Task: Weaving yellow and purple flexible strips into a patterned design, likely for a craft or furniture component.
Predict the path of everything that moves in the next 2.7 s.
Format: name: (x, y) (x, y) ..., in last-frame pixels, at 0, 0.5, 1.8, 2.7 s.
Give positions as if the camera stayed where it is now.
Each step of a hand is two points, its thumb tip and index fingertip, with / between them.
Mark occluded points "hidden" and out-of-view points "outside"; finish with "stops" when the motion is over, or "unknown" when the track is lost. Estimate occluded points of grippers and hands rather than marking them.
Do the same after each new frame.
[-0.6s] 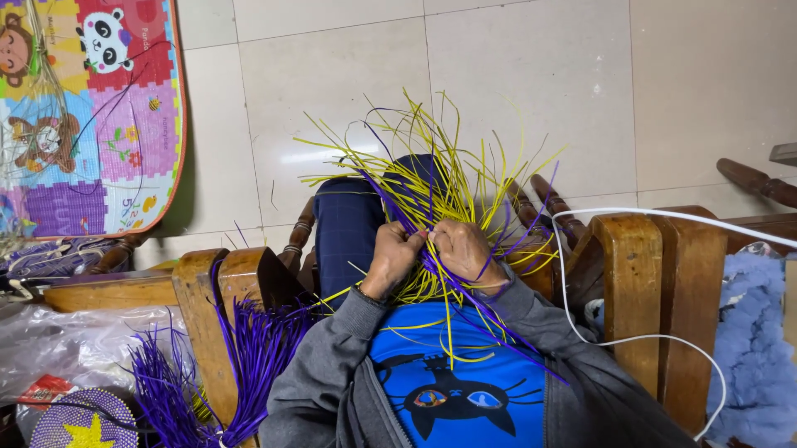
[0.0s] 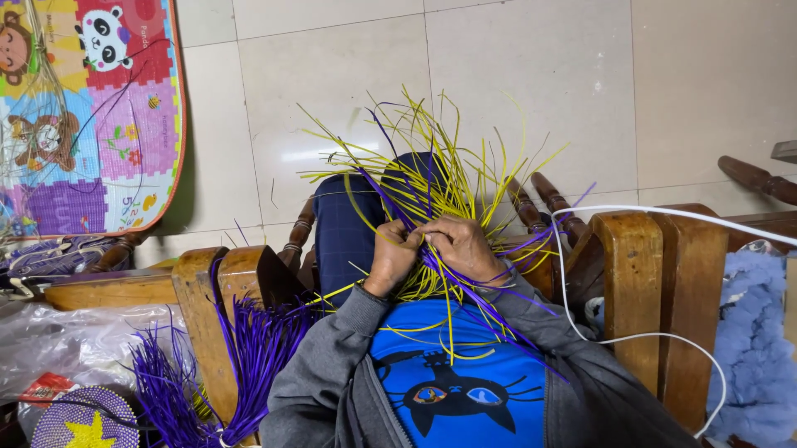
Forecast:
right hand: (428, 230)/(417, 228) (439, 238)/(433, 227) (436, 236)/(435, 227) (440, 244)/(437, 246)

